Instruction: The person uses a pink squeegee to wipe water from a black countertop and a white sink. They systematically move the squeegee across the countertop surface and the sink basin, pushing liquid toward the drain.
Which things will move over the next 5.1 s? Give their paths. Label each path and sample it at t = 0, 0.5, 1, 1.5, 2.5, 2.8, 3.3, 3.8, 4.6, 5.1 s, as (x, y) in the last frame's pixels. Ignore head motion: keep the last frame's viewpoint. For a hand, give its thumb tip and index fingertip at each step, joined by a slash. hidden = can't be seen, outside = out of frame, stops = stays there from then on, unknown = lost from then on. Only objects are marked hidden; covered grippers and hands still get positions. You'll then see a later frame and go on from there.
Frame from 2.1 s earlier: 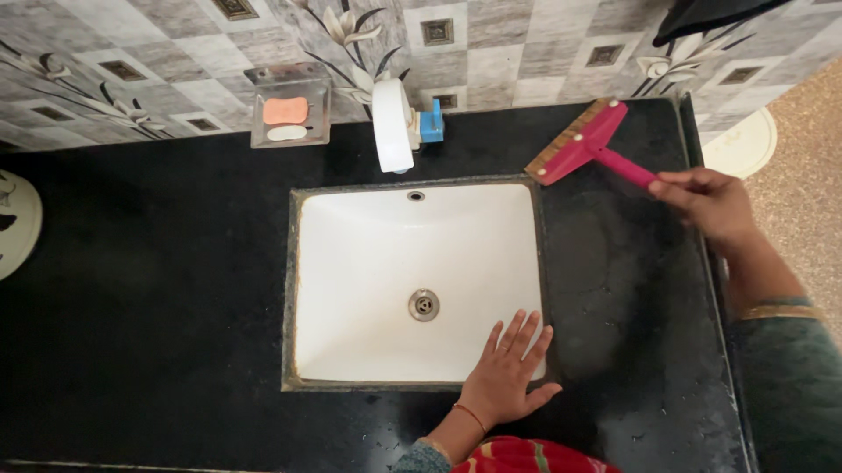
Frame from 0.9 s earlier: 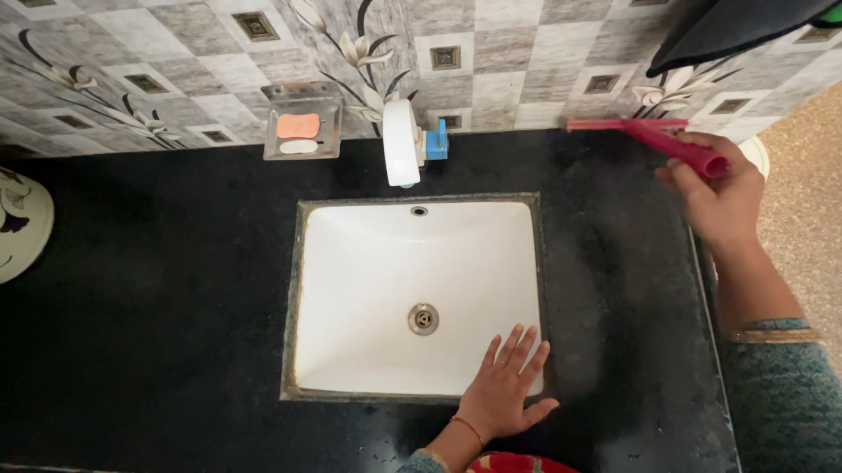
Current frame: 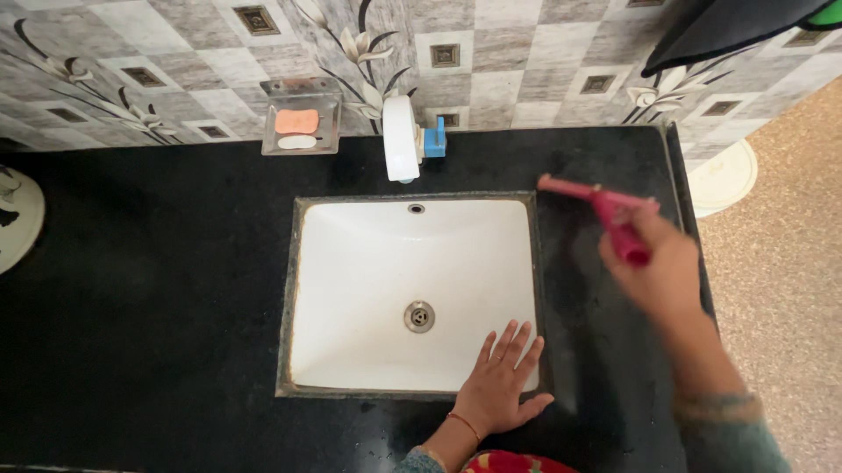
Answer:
pink squeegee: (608, 208) (608, 160) (625, 177) (588, 302) (507, 170) (474, 232) (556, 157) (526, 228) (623, 155) (633, 223)
right hand: (605, 237)/(622, 216) (609, 200)/(613, 177) (628, 217)/(635, 193) (591, 336)/(600, 312) (487, 215)/(487, 202) (470, 272)/(472, 257) (556, 197)/(556, 180) (536, 283)/(534, 261) (641, 200)/(642, 190) (628, 270)/(634, 248)

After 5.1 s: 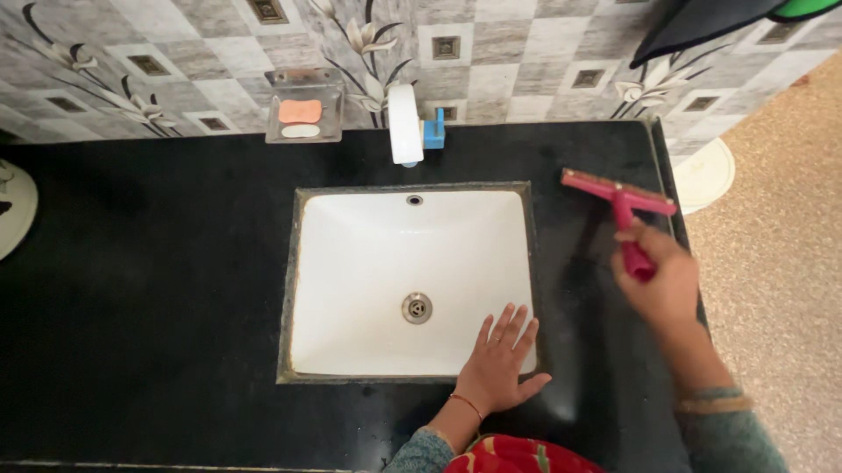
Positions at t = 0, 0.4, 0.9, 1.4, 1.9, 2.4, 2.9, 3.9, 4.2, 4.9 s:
pink squeegee: (622, 208) (582, 283) (647, 202) (623, 300) (641, 214) (640, 260) (596, 323) (688, 244) (693, 244) (617, 289)
left hand: (548, 378)/(532, 320) (550, 380)/(534, 317) (551, 379)/(536, 316) (551, 378)/(536, 316) (552, 380)/(538, 318) (551, 378)/(536, 316) (549, 379)/(534, 317) (527, 389)/(509, 333) stops
right hand: (618, 253)/(623, 231) (576, 326)/(584, 305) (635, 239)/(643, 219) (610, 340)/(619, 321) (633, 252)/(639, 230) (625, 299)/(637, 283) (572, 348)/(586, 336) (678, 255)/(699, 243) (684, 254)/(699, 253) (606, 299)/(617, 283)

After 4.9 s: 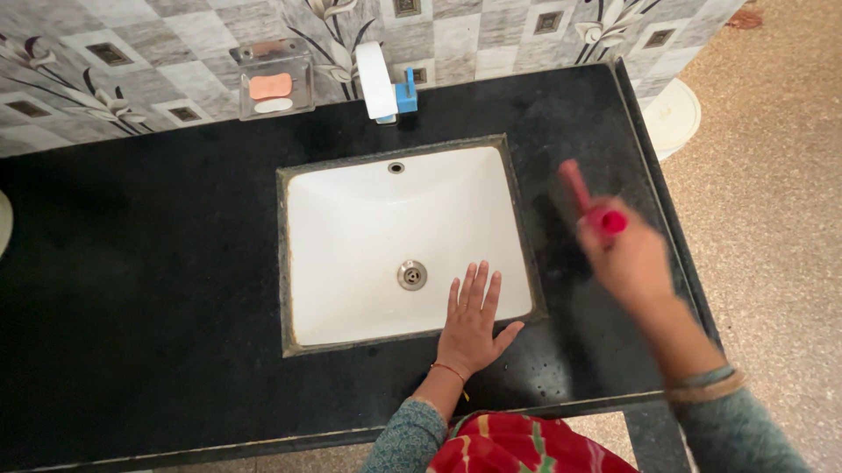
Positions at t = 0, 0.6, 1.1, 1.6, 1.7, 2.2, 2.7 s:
pink squeegee: (593, 213) (562, 211) (611, 203) (593, 242) (552, 262) (613, 229) (587, 252)
right hand: (584, 224)/(593, 208) (558, 227)/(572, 203) (601, 219)/(613, 202) (582, 258)/(600, 226) (545, 280)/(561, 235) (602, 241)/(612, 227) (576, 272)/(594, 258)

